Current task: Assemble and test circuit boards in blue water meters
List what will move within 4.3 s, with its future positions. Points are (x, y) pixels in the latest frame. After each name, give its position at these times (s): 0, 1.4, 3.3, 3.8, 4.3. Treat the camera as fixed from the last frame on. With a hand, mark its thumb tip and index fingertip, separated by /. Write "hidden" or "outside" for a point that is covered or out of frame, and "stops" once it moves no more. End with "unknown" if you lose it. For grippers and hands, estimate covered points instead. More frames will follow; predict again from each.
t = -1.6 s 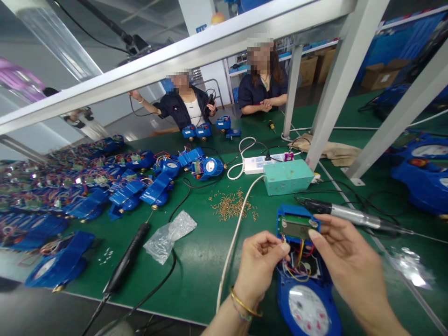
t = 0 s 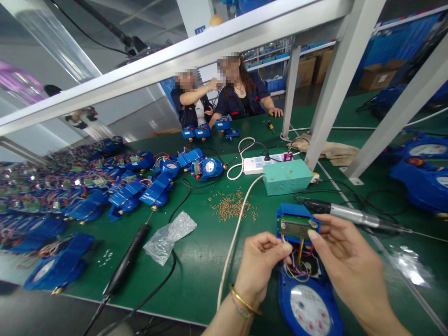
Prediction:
blue display housing with green LCD circuit board: (298, 227) (297, 227) hidden (283, 235) (283, 237)

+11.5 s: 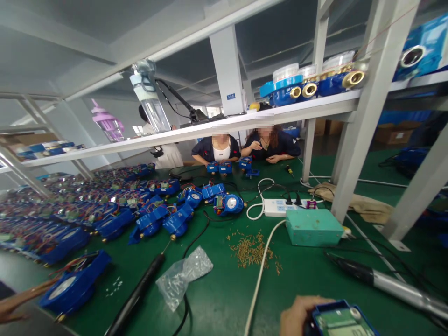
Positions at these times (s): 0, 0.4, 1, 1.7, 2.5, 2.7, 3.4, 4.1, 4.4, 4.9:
blue display housing with green LCD circuit board: hidden (345, 329) (343, 317) (345, 314) (342, 317) (342, 318) (338, 318) (339, 319) (340, 318) (343, 318)

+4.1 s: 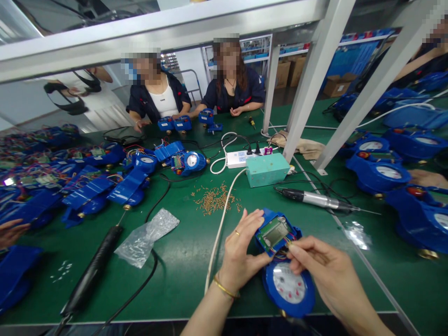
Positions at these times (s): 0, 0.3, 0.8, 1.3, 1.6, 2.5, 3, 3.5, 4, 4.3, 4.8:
right hand: (288, 248)/(288, 254) (291, 246)/(290, 252) (295, 243)/(292, 248) (291, 243)/(291, 246) (291, 243)/(291, 247) (288, 243)/(289, 245) (285, 239)/(286, 245) (283, 244)/(288, 236) (281, 253)/(287, 247) (284, 257)/(289, 247) (292, 239)/(287, 233)

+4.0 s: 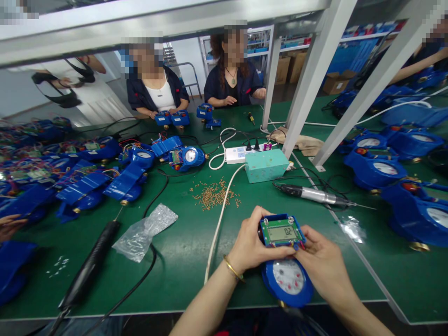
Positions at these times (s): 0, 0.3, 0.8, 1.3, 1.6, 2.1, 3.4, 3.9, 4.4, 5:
blue display housing with green LCD circuit board: (280, 232) (279, 232) (275, 226) (275, 223) (272, 223) (265, 219) (281, 233) (287, 234) (291, 234) (292, 236)
left hand: (297, 254)/(277, 222) (294, 250)/(275, 222) (289, 244)/(269, 220) (290, 241)/(269, 217) (285, 239)/(266, 216) (274, 235)/(261, 207) (297, 250)/(281, 216) (302, 251)/(288, 217) (301, 251)/(292, 215) (303, 255)/(293, 219)
right hand: (280, 246)/(286, 241) (283, 250)/(287, 241) (290, 233)/(286, 227) (294, 210)/(293, 214) (296, 218)/(291, 224) (295, 229)/(290, 232) (305, 249)/(305, 252) (310, 246)/(313, 257) (314, 235)/(322, 248) (311, 236)/(318, 244)

